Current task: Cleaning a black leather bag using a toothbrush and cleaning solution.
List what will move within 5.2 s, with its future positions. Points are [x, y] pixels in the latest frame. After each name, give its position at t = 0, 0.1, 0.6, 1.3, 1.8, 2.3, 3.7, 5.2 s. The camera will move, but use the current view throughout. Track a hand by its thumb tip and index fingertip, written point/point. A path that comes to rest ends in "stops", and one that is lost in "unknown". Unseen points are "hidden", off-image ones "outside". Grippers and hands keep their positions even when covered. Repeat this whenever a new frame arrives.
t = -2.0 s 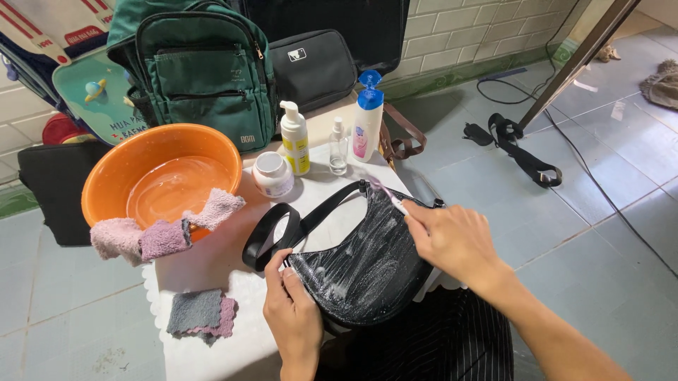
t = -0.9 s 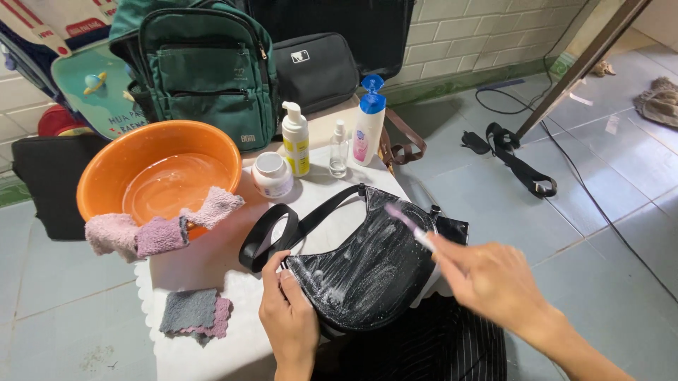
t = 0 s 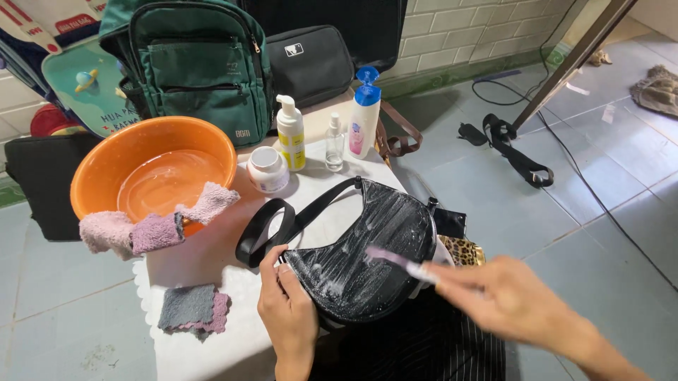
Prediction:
purple and white toothbrush: [417, 271] [440, 247] [456, 249] [445, 302] [429, 333] [454, 305] [463, 310] [479, 275]
right hand: [455, 276]/[434, 257] [464, 263]/[445, 245] [479, 269]/[464, 251] [478, 326]/[454, 306] [452, 362]/[443, 329] [464, 331]/[462, 303] [486, 341]/[478, 306] [509, 306]/[497, 277]

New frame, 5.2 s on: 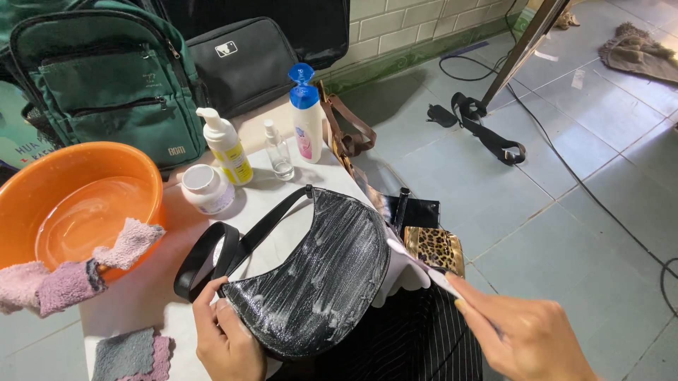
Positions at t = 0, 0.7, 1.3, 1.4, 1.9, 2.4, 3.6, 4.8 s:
purple and white toothbrush: [439, 278] [432, 286] [401, 227] [413, 261] [380, 287] [369, 315] [334, 302] [415, 265]
right hand: [471, 309]/[457, 280] [463, 317]/[450, 288] [425, 247]/[410, 225] [442, 288]/[421, 261] [410, 308]/[383, 283] [396, 340]/[374, 309] [360, 328]/[345, 300] [447, 292]/[430, 269]

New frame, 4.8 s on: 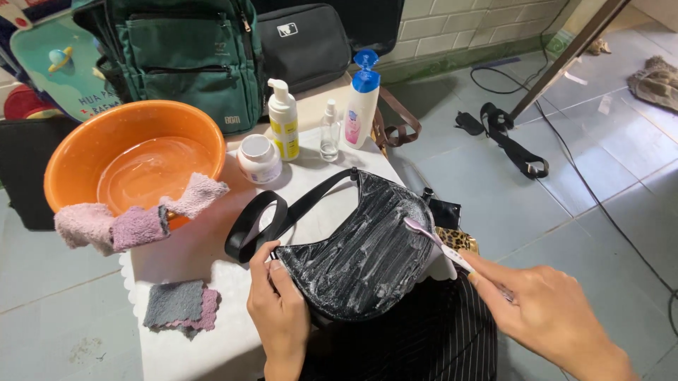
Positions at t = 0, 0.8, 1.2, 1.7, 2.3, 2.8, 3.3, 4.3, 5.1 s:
purple and white toothbrush: [451, 254] [432, 345] [377, 353] [401, 366] [421, 360] [441, 316] [399, 315] [449, 263] [419, 207]
left hand: [277, 267]/[278, 245] [346, 330]/[289, 237] [346, 331]/[285, 241] [344, 332]/[286, 242] [345, 329]/[286, 240] [346, 331]/[285, 237] [346, 329]/[287, 238] [346, 326]/[291, 240] [346, 331]/[292, 241]
right hand: [482, 282]/[466, 260] [445, 377]/[431, 369] [383, 378]/[372, 371] outside outside/[408, 380] [458, 337]/[435, 307] [424, 346]/[397, 301] [475, 283]/[445, 260] [436, 216]/[428, 211]

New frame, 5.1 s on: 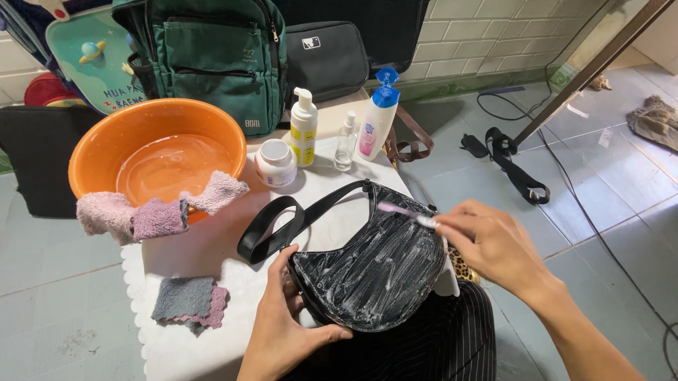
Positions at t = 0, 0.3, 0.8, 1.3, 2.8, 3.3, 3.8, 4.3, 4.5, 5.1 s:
purple and white toothbrush: [426, 221] [398, 281] [370, 264] [342, 229] [388, 273] [383, 276] [384, 271] [378, 273] [414, 258] [394, 263]
right hand: [442, 231]/[434, 225] [420, 288]/[405, 281] [389, 263]/[376, 258] [364, 228]/[344, 226] [398, 265]/[413, 276] [394, 270]/[408, 277] [395, 265]/[407, 273] [394, 265]/[410, 274] [454, 263]/[416, 252] [421, 275]/[395, 267]

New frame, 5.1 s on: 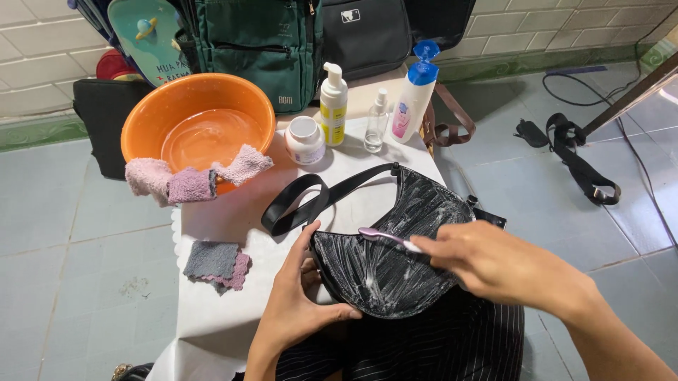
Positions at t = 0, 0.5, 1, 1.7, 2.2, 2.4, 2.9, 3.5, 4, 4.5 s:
purple and white toothbrush: [412, 246] [413, 288] [412, 299] [409, 306] [437, 305] [465, 259] [466, 226] [394, 312] [352, 261] [358, 268]
black leather shoulder bag: [394, 250] [397, 247] [396, 247] [398, 248] [398, 244] [397, 238] stops
left hand: [359, 320]/[322, 223] [357, 319]/[320, 220] [358, 317]/[319, 221] [359, 318]/[320, 220] [357, 311]/[315, 220] [348, 298]/[305, 222] [343, 297]/[306, 223] [407, 348]/[414, 363] [336, 282]/[321, 293] [342, 287]/[324, 297]
right hand: [439, 260]/[414, 250] [457, 306]/[410, 293] [439, 321]/[401, 290] [433, 327]/[394, 298] [461, 327]/[427, 297] [486, 283]/[461, 256] [478, 239]/[465, 227] [406, 355]/[397, 329] [436, 366]/[425, 342] [421, 289]/[456, 205]

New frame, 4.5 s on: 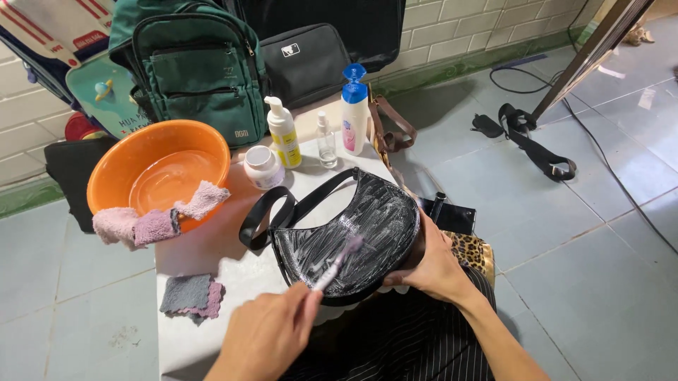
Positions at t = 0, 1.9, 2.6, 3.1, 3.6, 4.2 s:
purple and white toothbrush: [326, 277] [292, 250] [350, 261] [336, 268] stops
black leather shoulder bag: [352, 239] [367, 247] stops
left hand: [313, 298]/[298, 311] [290, 264]/[274, 284] [342, 273]/[321, 289] [327, 285]/[306, 301] stops

